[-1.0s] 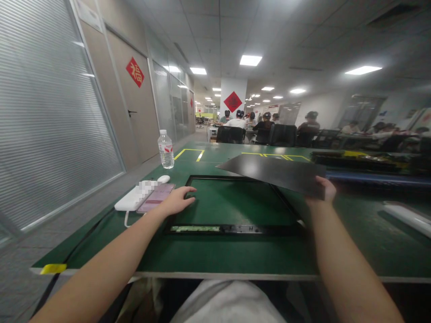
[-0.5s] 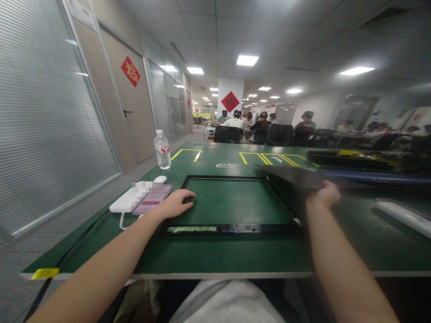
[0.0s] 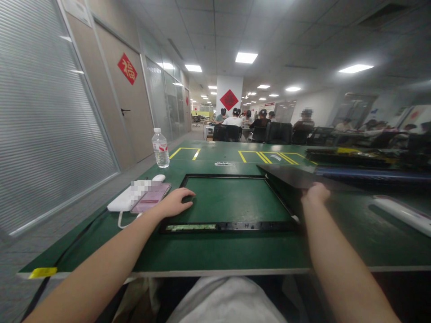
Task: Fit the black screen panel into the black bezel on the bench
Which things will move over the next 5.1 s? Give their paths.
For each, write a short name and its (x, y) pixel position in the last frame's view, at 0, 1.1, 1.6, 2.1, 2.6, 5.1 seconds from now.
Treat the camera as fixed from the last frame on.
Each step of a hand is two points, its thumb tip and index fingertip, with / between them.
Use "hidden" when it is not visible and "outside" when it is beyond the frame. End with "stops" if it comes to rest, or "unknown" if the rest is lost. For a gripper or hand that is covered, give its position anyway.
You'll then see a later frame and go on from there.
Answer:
black screen panel: (303, 178) (296, 177) (294, 176) (289, 178) (289, 178) (238, 178)
left hand: (193, 203)/(196, 198) (192, 203)/(195, 198) (193, 203)/(195, 198) (192, 203)/(194, 199) (192, 203)/(195, 199) (181, 179)/(187, 179)
right hand: (312, 184)/(318, 181) (302, 186)/(308, 184) (298, 184)/(302, 182) (299, 191)/(298, 184) (298, 189)/(299, 184) unknown

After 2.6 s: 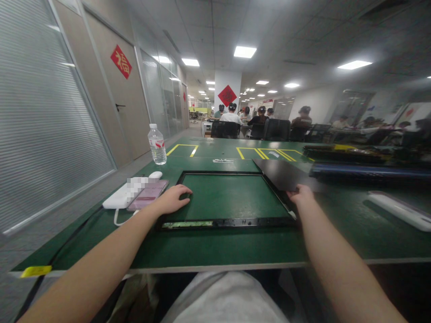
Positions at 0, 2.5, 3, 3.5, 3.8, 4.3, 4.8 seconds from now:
black screen panel: (286, 175) (236, 174) (220, 178) (217, 183) (216, 185) stops
left hand: (190, 200)/(193, 196) (178, 176)/(185, 176) (173, 176)/(176, 169) (170, 176)/(175, 168) (171, 177)/(174, 171) (174, 178)/(175, 173) (177, 179)/(176, 175)

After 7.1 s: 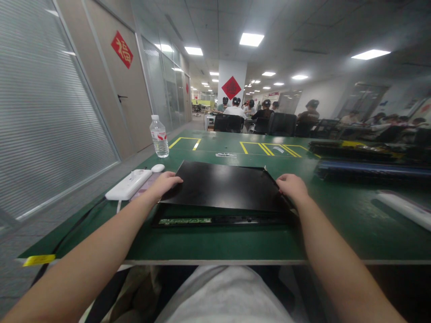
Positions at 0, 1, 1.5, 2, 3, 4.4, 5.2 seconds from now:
right hand: (279, 184)/(276, 184) (279, 183)/(277, 185) (277, 185)/(274, 185) (276, 183)/(273, 183) (279, 193)/(274, 190) stops

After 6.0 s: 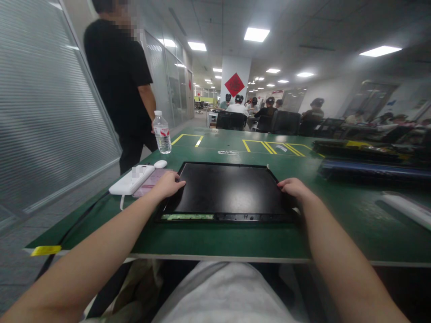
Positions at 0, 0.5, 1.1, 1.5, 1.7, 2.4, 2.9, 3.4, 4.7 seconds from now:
left hand: (185, 182)/(181, 184) (188, 184)/(186, 176) (196, 196)/(196, 181) (198, 205)/(204, 189) (197, 208)/(205, 194) (197, 210)/(209, 198) (197, 208)/(211, 199) (197, 207)/(212, 200) (176, 185)/(183, 185)

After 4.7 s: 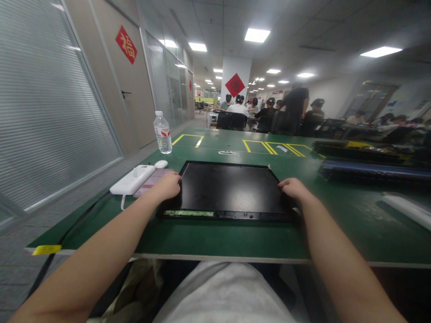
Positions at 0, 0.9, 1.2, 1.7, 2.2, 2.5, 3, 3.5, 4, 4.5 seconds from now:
black screen panel: (228, 187) (229, 187) (229, 187) (228, 187) (227, 184) (227, 183) (229, 183) (227, 184) (227, 184) (227, 176)
left hand: (176, 186)/(184, 185) (177, 186)/(185, 183) (176, 186)/(184, 182) (178, 185)/(185, 172) (181, 178)/(182, 163) (183, 175)/(181, 162) (187, 180)/(185, 168) (186, 182)/(187, 171) (187, 180)/(187, 169) (186, 170)/(186, 156)
right hand: (284, 192)/(276, 187) (283, 192)/(276, 188) (284, 192)/(276, 188) (285, 192)/(276, 187) (285, 192)/(277, 188) (284, 192)/(277, 188) (284, 192)/(277, 188) (283, 192)/(276, 188) (282, 192)/(276, 188) (278, 183)/(276, 181)

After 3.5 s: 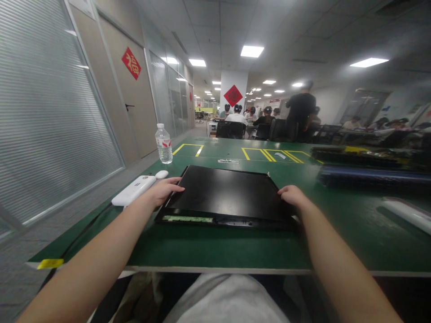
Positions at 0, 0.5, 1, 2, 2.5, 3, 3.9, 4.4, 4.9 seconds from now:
black screen panel: (227, 192) (227, 192) (227, 185) (258, 168) (303, 171) (306, 176) (293, 179) stops
left hand: (186, 191)/(187, 180) (187, 190)/(187, 178) (187, 179)/(187, 165) (184, 172)/(188, 174) (195, 192)/(193, 185) (193, 196)/(190, 186) (194, 199)/(192, 189) (198, 208)/(197, 193) (201, 221)/(207, 199)
right hand: (283, 199)/(276, 195) (282, 199)/(276, 196) (278, 190)/(276, 188) (304, 166)/(301, 172) (316, 175)/(322, 175) (313, 178)/(321, 177) (304, 191)/(308, 186) stops

